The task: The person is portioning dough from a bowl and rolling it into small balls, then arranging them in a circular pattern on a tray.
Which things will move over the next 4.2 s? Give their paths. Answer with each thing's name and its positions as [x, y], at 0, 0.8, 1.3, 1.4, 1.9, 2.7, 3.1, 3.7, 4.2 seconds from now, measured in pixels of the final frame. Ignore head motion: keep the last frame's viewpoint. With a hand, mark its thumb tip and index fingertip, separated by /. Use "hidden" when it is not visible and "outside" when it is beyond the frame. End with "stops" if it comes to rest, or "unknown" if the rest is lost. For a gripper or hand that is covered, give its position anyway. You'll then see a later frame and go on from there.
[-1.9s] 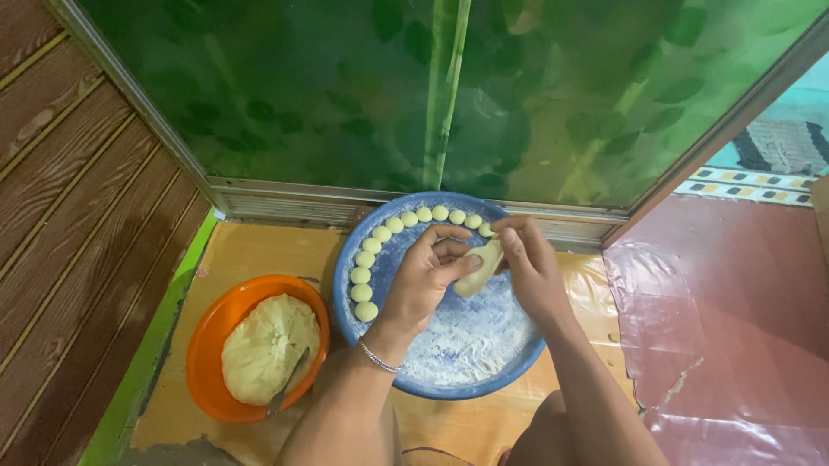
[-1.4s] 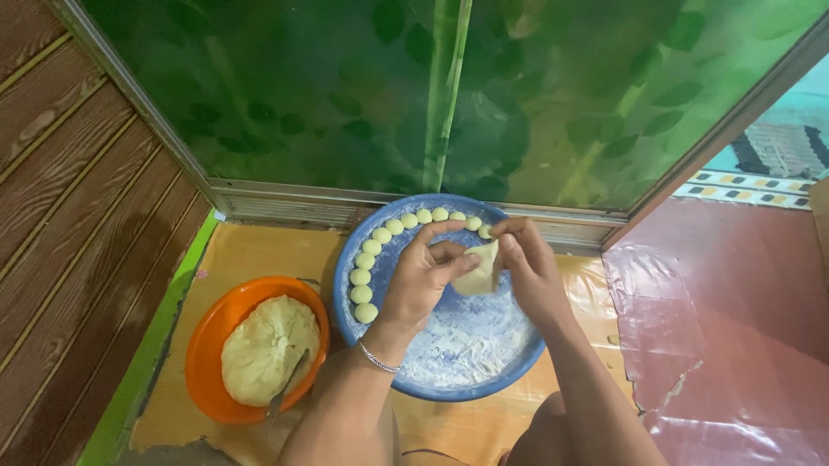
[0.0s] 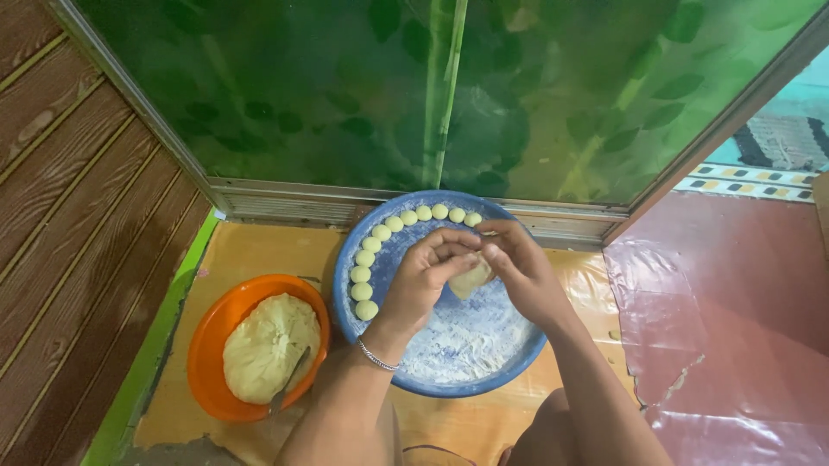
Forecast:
flattened piece of dough: [469, 277] [489, 265] [473, 271] [479, 269] [482, 255] [478, 257] [476, 264] [477, 276] [474, 272]
left hand: [476, 257]/[478, 241] [489, 269]/[479, 232] [470, 252]/[461, 216] [469, 244]/[459, 220] [481, 248]/[479, 259] [473, 246]/[460, 225] [472, 249]/[459, 216] [478, 250]/[476, 239] [472, 249]/[469, 226]
right hand: [489, 249]/[479, 229] [507, 234]/[489, 239] [486, 244]/[478, 247] [493, 242]/[488, 241] [510, 233]/[481, 242] [505, 235]/[491, 243] [496, 240]/[485, 235] [485, 245]/[477, 265] [489, 242]/[477, 249]

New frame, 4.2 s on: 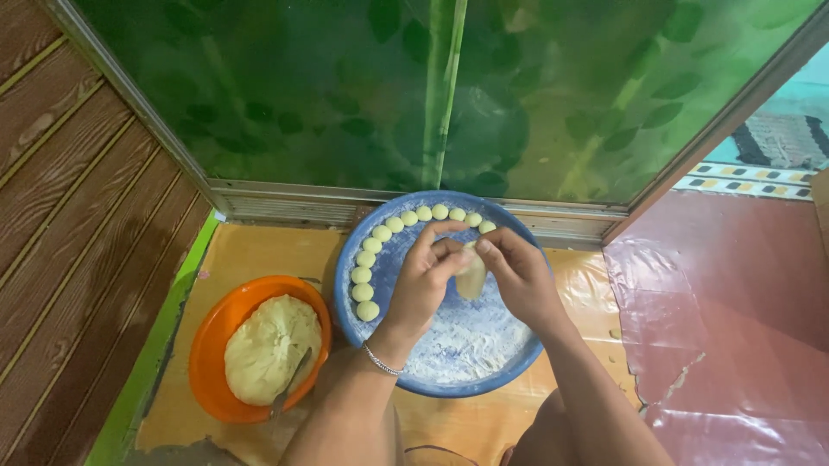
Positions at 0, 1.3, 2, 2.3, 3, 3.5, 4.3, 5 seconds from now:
flattened piece of dough: [471, 274] [467, 263] [475, 268] [467, 277] [487, 273] [486, 264] [477, 264] [465, 275]
left hand: [469, 251]/[466, 229] [465, 249]/[450, 217] [463, 245]/[451, 221] [461, 241]/[451, 221] [474, 249]/[480, 260] [473, 245]/[468, 256] [467, 246]/[453, 228] [465, 246]/[452, 216]
right hand: [486, 245]/[475, 252] [489, 243]/[468, 241] [493, 245]/[484, 249] [482, 251]/[473, 252] [508, 235]/[493, 256] [502, 238]/[493, 240] [494, 243]/[484, 249] [486, 248]/[480, 258]

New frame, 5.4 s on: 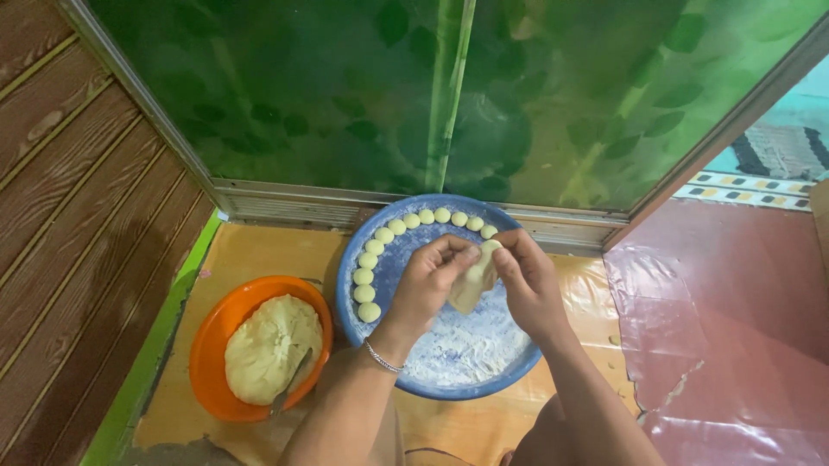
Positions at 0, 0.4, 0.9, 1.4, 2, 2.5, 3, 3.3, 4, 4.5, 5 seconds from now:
flattened piece of dough: [474, 278] [496, 272] [472, 276] [477, 264] [471, 288] [471, 270] [477, 272] [459, 277] [459, 288] [467, 287] [494, 277]
left hand: [478, 251]/[484, 253] [483, 256]/[488, 271] [467, 249]/[465, 251] [468, 247]/[456, 227] [472, 251]/[460, 227] [473, 258]/[462, 228] [477, 263]/[469, 234] [467, 258]/[459, 221] [471, 258]/[461, 223] [475, 266]/[477, 236] [478, 262]/[482, 264]
right hand: [493, 249]/[482, 256] [518, 237]/[511, 244] [488, 248]/[483, 260] [497, 249]/[495, 249] [479, 264]/[473, 263] [493, 246]/[477, 237] [496, 246]/[478, 251] [521, 236]/[504, 227] [477, 260]/[469, 274] [498, 252]/[474, 254] [525, 234]/[514, 257]

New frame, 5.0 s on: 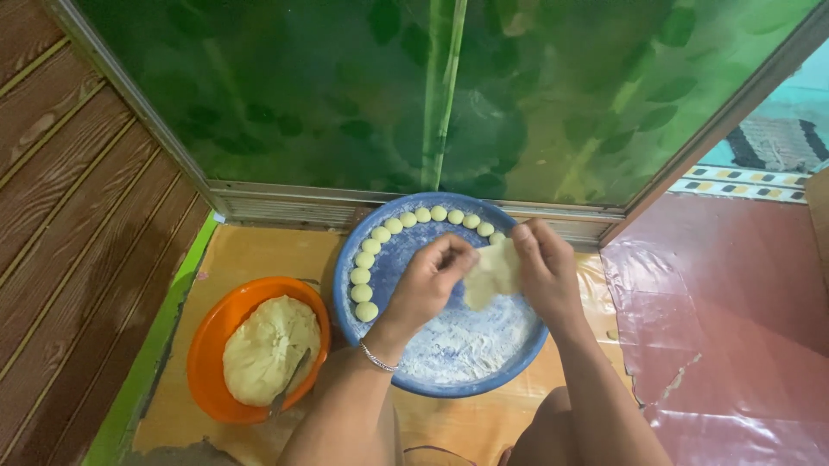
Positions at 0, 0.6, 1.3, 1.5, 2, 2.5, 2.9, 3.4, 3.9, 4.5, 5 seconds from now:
flattened piece of dough: [491, 272] [477, 276] [475, 269] [484, 278] [465, 282] [469, 291] [487, 272] [483, 266] [476, 272] [485, 281] [501, 273]
left hand: [475, 258]/[479, 260] [466, 244]/[466, 246] [465, 240]/[468, 241] [473, 253]/[479, 267] [469, 245]/[476, 260] [481, 255]/[479, 277] [469, 249]/[470, 244] [478, 254]/[473, 236] [457, 240]/[451, 226] [478, 258]/[485, 259] [493, 279]/[494, 280]
right hand: [522, 229]/[512, 252] [484, 244]/[487, 253] [487, 249]/[489, 258] [497, 246]/[497, 253] [472, 254]/[471, 266] [489, 243]/[480, 259] [509, 235]/[500, 246] [496, 241]/[487, 250] [489, 245]/[481, 247] [504, 240]/[497, 232] [510, 237]/[505, 248]

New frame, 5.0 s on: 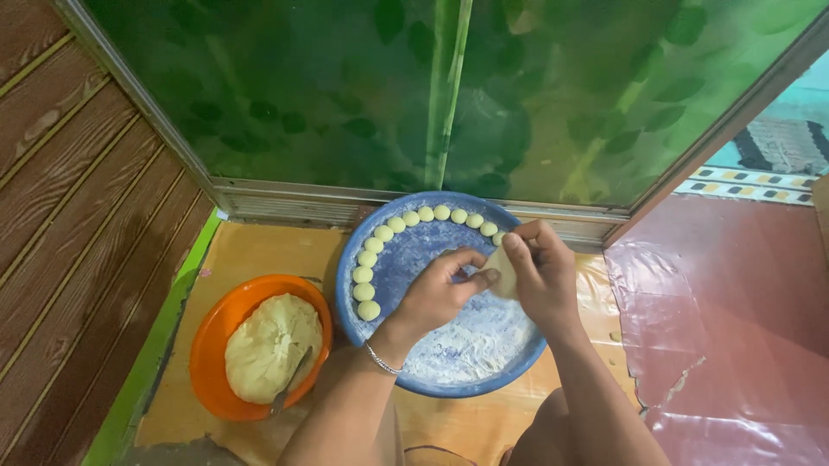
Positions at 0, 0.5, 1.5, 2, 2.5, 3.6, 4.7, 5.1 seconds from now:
flattened piece of dough: [500, 272] [475, 282] [467, 278] [468, 268] [474, 259] [469, 271] stops
left hand: [492, 278]/[493, 279] [475, 257]/[481, 262] [468, 251]/[459, 228] [462, 247]/[445, 219] [472, 254]/[465, 245] [471, 251]/[477, 256] [469, 246]/[476, 262] [468, 243]/[470, 252]
right hand: [508, 235]/[504, 247] [488, 243]/[492, 254] [481, 254]/[476, 250] [480, 250]/[477, 263] [489, 247]/[483, 246] [491, 246]/[471, 251] [501, 242]/[484, 244] [484, 250]/[481, 251]

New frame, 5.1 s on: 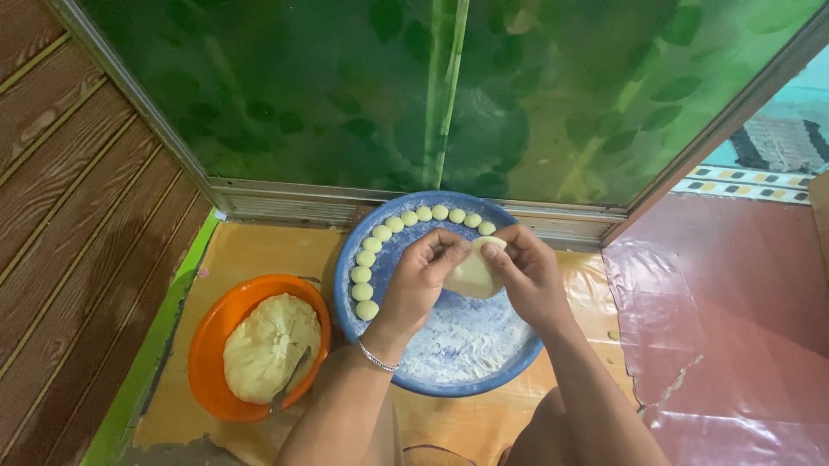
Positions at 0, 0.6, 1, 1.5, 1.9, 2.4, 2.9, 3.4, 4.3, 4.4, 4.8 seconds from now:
flattened piece of dough: [475, 269] [466, 277] [471, 269] [487, 249] [472, 269] [472, 267] [475, 263] [468, 268] [466, 274] [464, 274] [474, 263]
left hand: [468, 243]/[470, 251] [470, 243]/[473, 252] [470, 244]/[473, 251] [478, 252]/[473, 250] [475, 249]/[469, 253] [466, 243]/[467, 248] [464, 251]/[458, 235] [468, 249]/[454, 229] [471, 248]/[471, 247] stops
right hand: [485, 249]/[481, 250] [482, 249]/[475, 266] [497, 239]/[473, 262] [513, 230]/[500, 224] [485, 244]/[482, 232] [484, 246]/[483, 251] [489, 244]/[489, 243] [481, 251]/[479, 250] [482, 254]/[465, 240] [476, 261]/[464, 240] [489, 251]/[478, 235]

